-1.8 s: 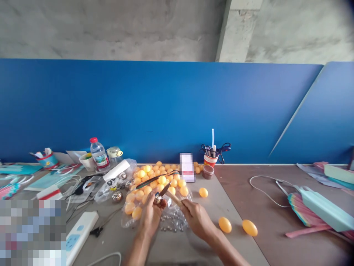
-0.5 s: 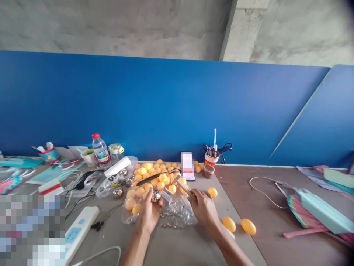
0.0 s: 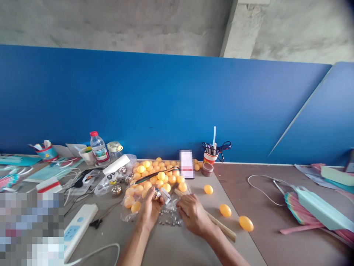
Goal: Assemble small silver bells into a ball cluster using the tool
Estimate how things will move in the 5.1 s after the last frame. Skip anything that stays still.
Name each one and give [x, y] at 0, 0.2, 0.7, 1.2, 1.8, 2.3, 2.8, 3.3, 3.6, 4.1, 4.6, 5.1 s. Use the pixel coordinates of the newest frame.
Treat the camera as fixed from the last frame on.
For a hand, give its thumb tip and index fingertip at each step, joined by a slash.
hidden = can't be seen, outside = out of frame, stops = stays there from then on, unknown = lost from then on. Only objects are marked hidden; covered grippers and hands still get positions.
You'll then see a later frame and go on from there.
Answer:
silver bell ball cluster: [156, 194] [156, 194] [157, 195] [162, 194] [167, 194] [170, 194] [172, 196] [173, 198] [173, 198] [160, 190] stops
right hand: [181, 208]/[178, 211] [172, 230]/[173, 236] [170, 220]/[171, 223] [178, 211]/[180, 212] [177, 201]/[177, 203] [177, 200]/[178, 203] [176, 200]/[178, 203] [177, 200]/[181, 204] [177, 200]/[181, 204] [176, 225]/[171, 225] [174, 220]/[171, 223] [169, 224]/[169, 226]

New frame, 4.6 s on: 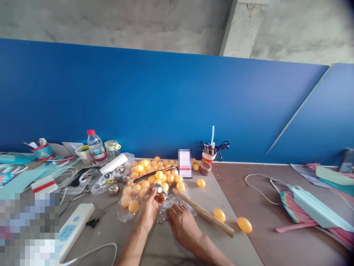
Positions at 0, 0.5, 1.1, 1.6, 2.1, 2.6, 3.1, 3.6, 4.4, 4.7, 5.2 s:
silver bell ball cluster: [158, 189] [158, 189] [158, 189] [160, 189] [167, 193] [170, 195] [171, 197] [162, 190] [157, 189] [158, 189] [165, 192]
left hand: [159, 189]/[156, 190] [159, 188]/[157, 189] [160, 190]/[158, 187] [160, 189]/[160, 187] [167, 193]/[168, 190] [170, 196]/[172, 192] [173, 198]/[175, 194] [164, 191]/[163, 187] [158, 188]/[157, 187] [158, 188]/[158, 187] [165, 193]/[166, 187]
right hand: [172, 219]/[169, 222] [167, 223]/[166, 225] [162, 227]/[163, 230] [173, 208]/[174, 209] [174, 201]/[175, 203] [175, 199]/[177, 204] [175, 199]/[180, 203] [174, 206]/[175, 207] [174, 224]/[171, 226] [174, 220]/[170, 224] [174, 204]/[175, 205]

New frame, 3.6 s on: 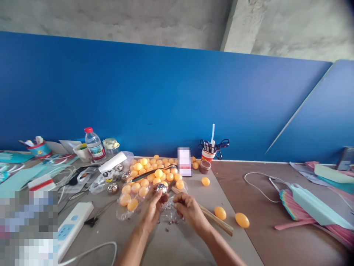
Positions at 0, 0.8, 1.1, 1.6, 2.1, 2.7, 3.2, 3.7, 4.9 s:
silver bell ball cluster: [161, 189] [156, 188] [157, 188] [165, 191] [170, 194] [171, 194] [171, 195] [157, 188] [151, 192]
wooden-handled hammer: [204, 211] [204, 211] [204, 211] [204, 211] [204, 211] [204, 211] [204, 211] [189, 200] [175, 202]
left hand: [163, 190]/[163, 186] [158, 187]/[156, 186] [158, 188]/[157, 186] [165, 192]/[165, 186] [171, 196]/[171, 188] [173, 197]/[173, 190] [174, 199]/[173, 191] [156, 187]/[157, 182] [147, 183]/[151, 190]
right hand: [173, 205]/[174, 205] [173, 222]/[170, 225] [174, 219]/[169, 223] [173, 203]/[174, 204] [174, 199]/[176, 203] [175, 199]/[179, 201] [175, 199]/[179, 203] [190, 198]/[188, 196] [178, 202]/[175, 208]

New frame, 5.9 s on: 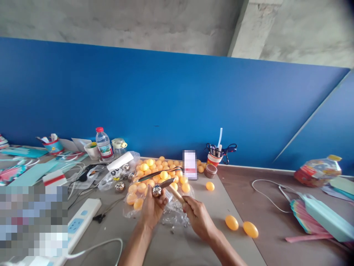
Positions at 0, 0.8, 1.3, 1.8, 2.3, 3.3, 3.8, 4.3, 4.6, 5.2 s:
silver bell ball cluster: [157, 191] [156, 189] [157, 190] [155, 188] [157, 188] [171, 192] [176, 194] [177, 195] [177, 196] [168, 189]
wooden-handled hammer: [182, 200] [194, 197] [194, 200] [213, 214] stops
left hand: [152, 182]/[156, 193] [156, 184]/[158, 184] [158, 184]/[158, 186] [155, 182]/[157, 186] [156, 183]/[159, 184] [170, 190]/[173, 188] [175, 193]/[178, 191] [177, 196]/[180, 193] [177, 197]/[179, 193] [167, 188]/[167, 187]
right hand: [184, 203]/[183, 211] [194, 197]/[192, 194] [193, 199]/[190, 194] [174, 231]/[172, 234] [179, 223]/[173, 227] [180, 202]/[182, 204] [180, 200]/[182, 203] [180, 200]/[184, 202] [180, 203]/[185, 203] [180, 207]/[180, 206]

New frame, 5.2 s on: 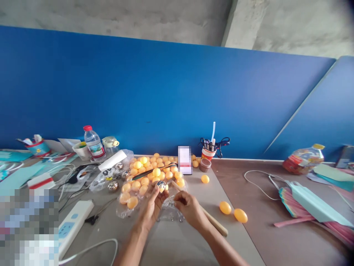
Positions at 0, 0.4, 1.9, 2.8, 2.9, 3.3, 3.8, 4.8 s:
silver bell ball cluster: [162, 187] [158, 186] [162, 188] [169, 192] [169, 192] [171, 192] [172, 192] [164, 188]
wooden-handled hammer: [205, 212] [205, 212] [205, 212] [205, 212] [205, 212] [205, 212] [205, 212] [186, 197]
left hand: [161, 186]/[161, 185] [156, 184]/[157, 184] [160, 186]/[159, 182] [169, 193]/[169, 186] [170, 193]/[169, 186] [172, 195]/[171, 187] [173, 196]/[171, 188] [163, 189]/[161, 178]
right hand: [175, 204]/[175, 203] [175, 217]/[172, 221] [172, 205]/[175, 206] [175, 196]/[178, 200] [176, 195]/[178, 200] [176, 196]/[178, 201] [176, 195]/[178, 200] [188, 196]/[186, 194]

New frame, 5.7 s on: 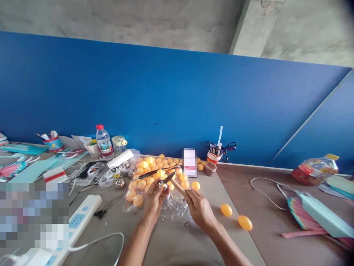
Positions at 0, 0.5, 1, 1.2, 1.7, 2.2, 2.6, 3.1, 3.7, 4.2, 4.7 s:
silver bell ball cluster: [161, 186] [162, 186] [162, 186] [160, 186] [159, 186] [159, 186] [158, 186] [170, 190] [175, 193] stops
wooden-handled hammer: [187, 196] [188, 194] [189, 194] [191, 191] [191, 197] [208, 214] stops
left hand: [164, 185]/[161, 179] [166, 185]/[163, 180] [164, 185]/[161, 179] [160, 182]/[157, 177] [162, 184]/[159, 178] [163, 184]/[160, 178] [163, 184]/[160, 179] [170, 188]/[171, 180] [176, 193]/[176, 185] stops
right hand: [188, 196]/[185, 199] [189, 196]/[185, 198] [189, 195]/[185, 196] [192, 193]/[189, 190] [190, 196]/[186, 193] [187, 200]/[183, 201] [188, 197]/[184, 199] [181, 199]/[181, 201] [180, 198]/[180, 201] [182, 200]/[182, 201] [182, 196]/[184, 199]

